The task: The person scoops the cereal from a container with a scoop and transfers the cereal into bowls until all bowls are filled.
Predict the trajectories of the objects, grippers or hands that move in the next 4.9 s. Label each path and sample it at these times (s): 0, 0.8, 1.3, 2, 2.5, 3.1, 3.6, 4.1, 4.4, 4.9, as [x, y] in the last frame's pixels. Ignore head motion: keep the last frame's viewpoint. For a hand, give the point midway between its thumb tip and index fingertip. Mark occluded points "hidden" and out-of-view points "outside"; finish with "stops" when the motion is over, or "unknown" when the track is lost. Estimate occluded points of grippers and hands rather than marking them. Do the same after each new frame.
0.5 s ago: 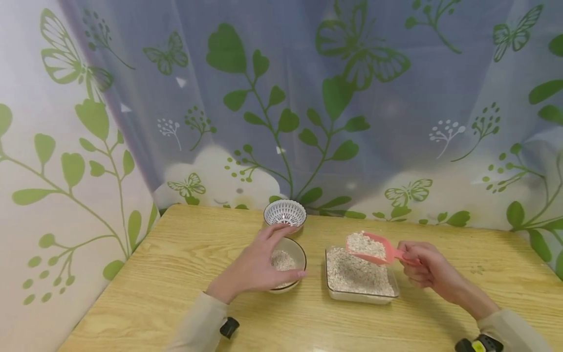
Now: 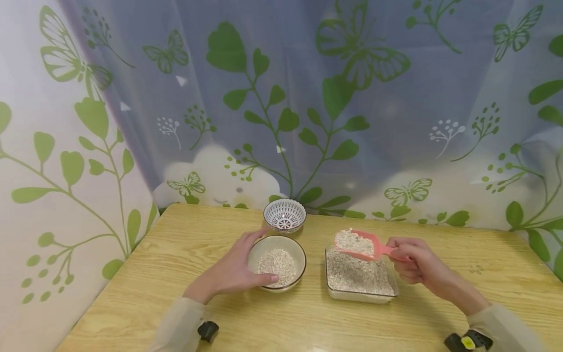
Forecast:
pink plastic scoop: [365, 246] [330, 241] [306, 251] [284, 259] [291, 244] [296, 243] [310, 247] [346, 246] [362, 252] [378, 258]
left hand: [275, 247] [271, 255] [272, 255] [272, 255] [272, 256] [271, 255] [274, 254] [289, 246] [293, 243] [316, 245]
right hand: [390, 253] [353, 247] [328, 253] [305, 265] [312, 256] [318, 256] [333, 253] [368, 251] [386, 255] [400, 259]

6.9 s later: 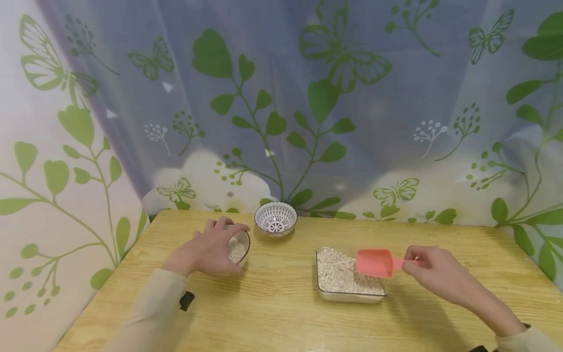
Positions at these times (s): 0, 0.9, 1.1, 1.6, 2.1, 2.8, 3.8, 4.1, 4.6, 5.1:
pink plastic scoop: [379, 263] [375, 270] [369, 272] [366, 272] [363, 272] [361, 271] [362, 272] [362, 271] [363, 273] [367, 273]
beige bowl with dark rim: [223, 248] [199, 241] stops
blue and white patterned bowl: [275, 220] [275, 220] [275, 220] [275, 220] [276, 219] [276, 219] [279, 240] [275, 249] [270, 252] [270, 252]
left hand: [248, 245] [227, 232] [236, 226] [267, 220] [278, 217] [284, 214] [286, 234] [281, 244] [294, 243] [332, 263]
right hand: [397, 264] [391, 258] [381, 261] [382, 263] [382, 263] [380, 264] [381, 264] stops

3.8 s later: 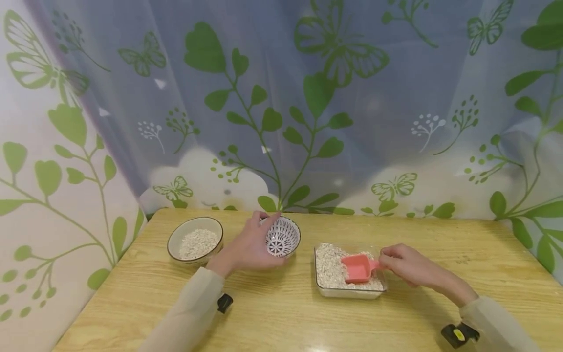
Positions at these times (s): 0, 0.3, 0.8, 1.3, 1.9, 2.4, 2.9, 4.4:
blue and white patterned bowl: [277, 238] [273, 247] [268, 250] stops
left hand: [284, 231] [279, 241] [292, 240] [330, 260] stops

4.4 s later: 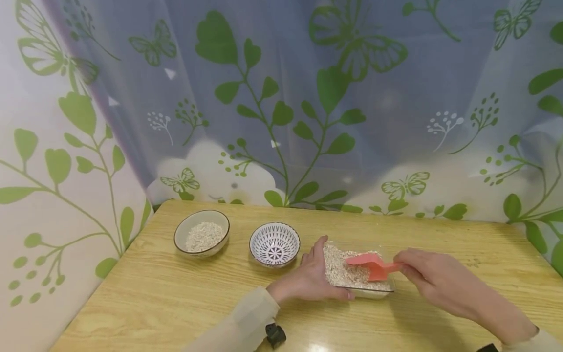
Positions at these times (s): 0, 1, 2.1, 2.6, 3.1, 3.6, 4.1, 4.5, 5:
pink plastic scoop: [373, 266] [367, 269] [369, 262] [383, 249] [384, 244] [372, 236] [356, 227] [343, 224] [325, 229]
blue and white patterned bowl: [274, 245] [274, 245] [274, 245] [274, 245] [274, 245] [274, 245] [275, 245] [277, 246] [287, 252]
right hand: [390, 264] [384, 270] [399, 267] [410, 260] [411, 256] [398, 249] [383, 240] [374, 237] [350, 237]

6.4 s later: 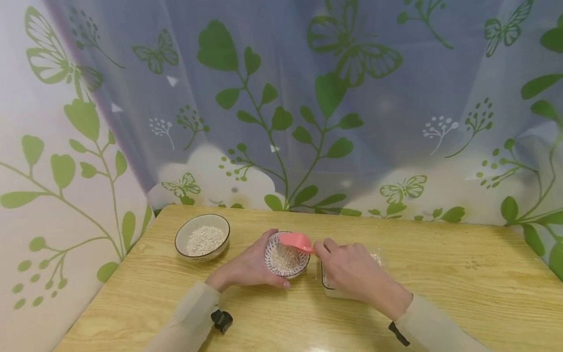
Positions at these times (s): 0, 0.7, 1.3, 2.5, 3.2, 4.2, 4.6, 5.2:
pink plastic scoop: [297, 242] [307, 239] [342, 240] [370, 269] [384, 268] [363, 271] [365, 268] [380, 249]
left hand: [283, 251] [282, 247] [281, 242] [333, 262] stops
right hand: [323, 252] [328, 246] [366, 240] [390, 264] [399, 255] [381, 265] [391, 264] [405, 257]

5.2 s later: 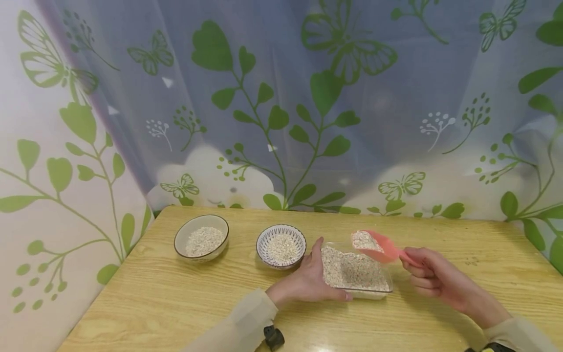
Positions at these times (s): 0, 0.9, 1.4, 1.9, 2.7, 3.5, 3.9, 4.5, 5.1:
pink plastic scoop: [379, 246] [377, 242] [370, 237] [345, 223] [309, 228] [290, 232] [299, 234] [349, 230] [369, 248]
left hand: [332, 259] [330, 254] [302, 235] [282, 239] [282, 241] [282, 240] [282, 241] [279, 235] [297, 237]
right hand: [404, 255] [403, 251] [395, 246] [367, 233] [327, 233] [312, 244] [318, 242] [368, 238] [389, 251]

